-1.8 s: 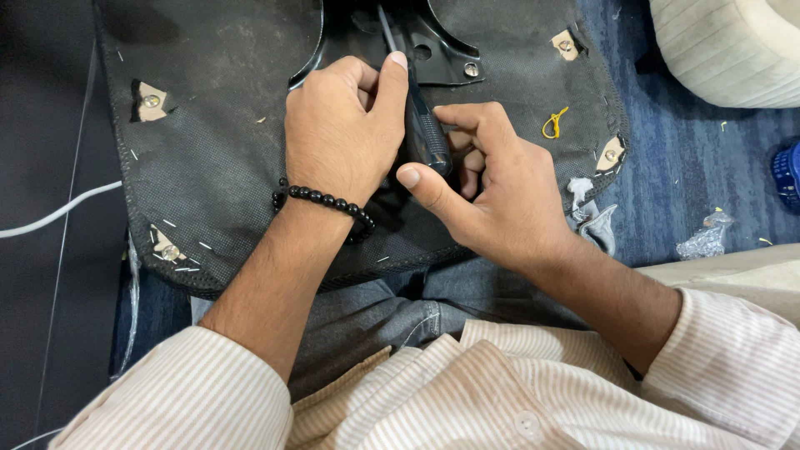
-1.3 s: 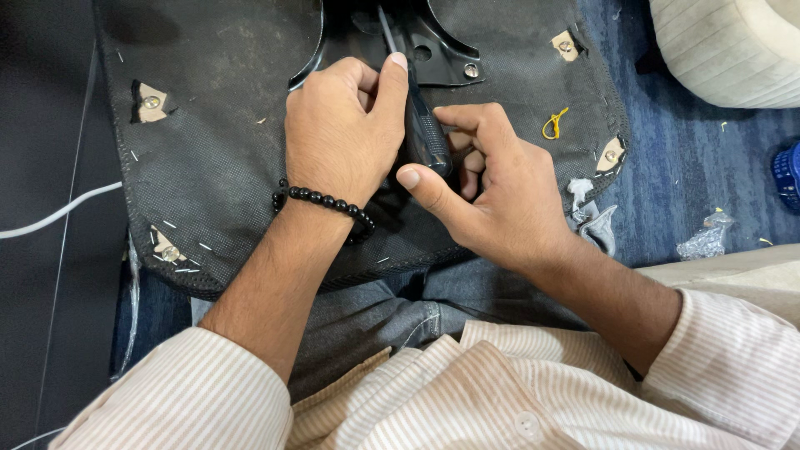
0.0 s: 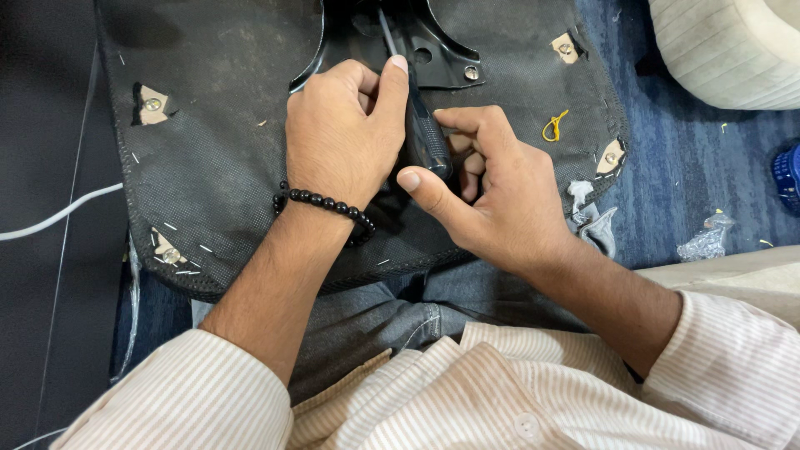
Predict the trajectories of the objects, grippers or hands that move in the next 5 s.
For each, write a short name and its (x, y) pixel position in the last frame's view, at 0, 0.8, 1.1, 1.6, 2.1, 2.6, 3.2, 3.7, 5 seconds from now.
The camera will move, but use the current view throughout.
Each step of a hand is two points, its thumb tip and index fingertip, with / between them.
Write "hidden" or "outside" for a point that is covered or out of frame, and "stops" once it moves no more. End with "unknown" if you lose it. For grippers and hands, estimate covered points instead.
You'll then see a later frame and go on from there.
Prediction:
left hand: (400, 61)/(389, 105) (400, 58)/(387, 101) (401, 59)/(389, 101) (402, 56)/(389, 99) (404, 58)/(389, 100) (402, 53)/(389, 96) (405, 51)/(388, 96) (403, 56)/(390, 99) (403, 48)/(400, 119)
right hand: (406, 184)/(448, 116) (406, 202)/(435, 96) (408, 189)/(439, 101) (412, 194)/(423, 96) (411, 187)/(448, 120) (413, 196)/(421, 91) (403, 190)/(440, 90) (415, 192)/(410, 99) (411, 185)/(456, 118)

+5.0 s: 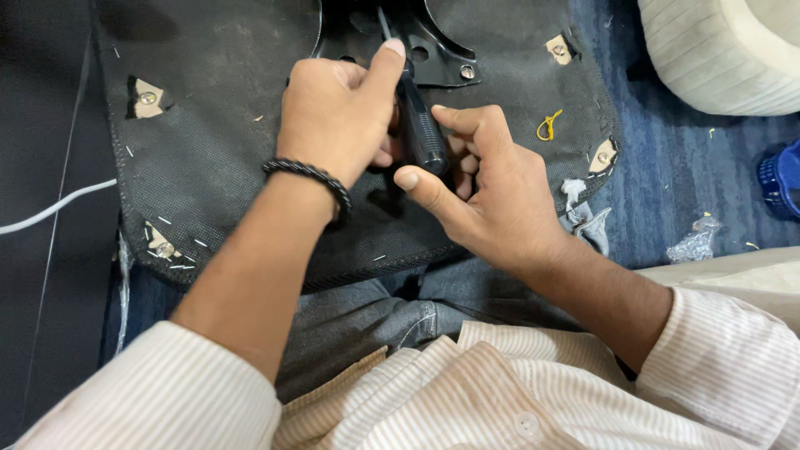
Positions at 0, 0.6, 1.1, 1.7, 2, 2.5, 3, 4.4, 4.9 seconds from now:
black-handled screwdriver: (416, 117) (422, 133) stops
left hand: (395, 44)/(393, 116) (419, 64)/(419, 136) (415, 63)/(409, 137) (416, 64)/(412, 136) (418, 65)/(413, 138) (416, 67)/(416, 135) (412, 65)/(414, 132) (416, 67)/(414, 135) (416, 69)/(411, 138)
right hand: (403, 181)/(449, 114) (415, 198)/(433, 108) (418, 195)/(450, 112) (413, 192)/(447, 108) (414, 191)/(448, 109) (408, 200)/(437, 101) (407, 196)/(434, 101) (411, 198)/(437, 105) (412, 197)/(438, 106)

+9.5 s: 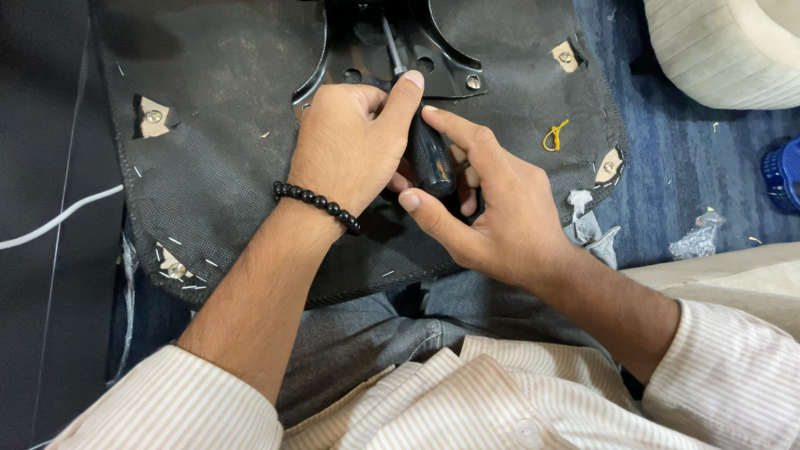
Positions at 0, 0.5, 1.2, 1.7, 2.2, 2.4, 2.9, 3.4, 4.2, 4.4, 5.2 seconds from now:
right hand: (408, 204)/(437, 108) (410, 203)/(437, 109) (412, 199)/(441, 109) (412, 207)/(441, 104) (413, 204)/(444, 118) (416, 201)/(449, 134) (415, 206)/(436, 109) (412, 200)/(452, 161) (415, 203)/(441, 117) (416, 199)/(448, 129) (415, 211)/(425, 115)

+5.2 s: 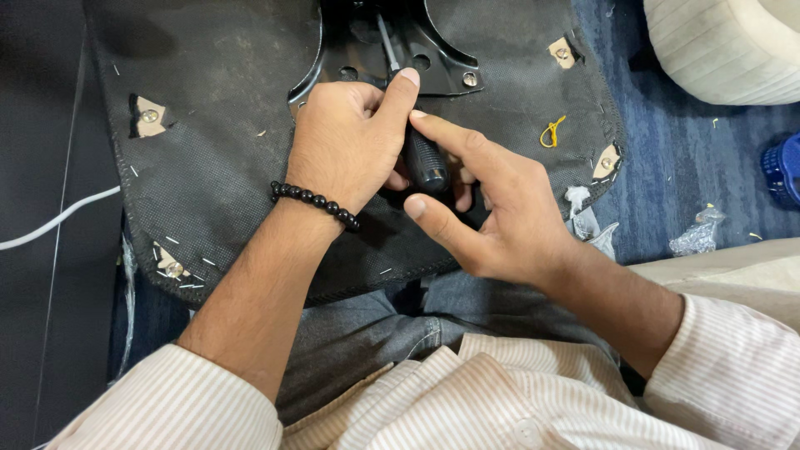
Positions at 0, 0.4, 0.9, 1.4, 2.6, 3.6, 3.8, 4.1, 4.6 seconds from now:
right hand: (413, 209)/(421, 113) (413, 202)/(432, 113) (414, 200)/(441, 125) (414, 194)/(450, 128) (452, 145)/(463, 179) (412, 201)/(435, 118) (414, 197)/(444, 138) (414, 191)/(446, 139) (411, 202)/(430, 118)

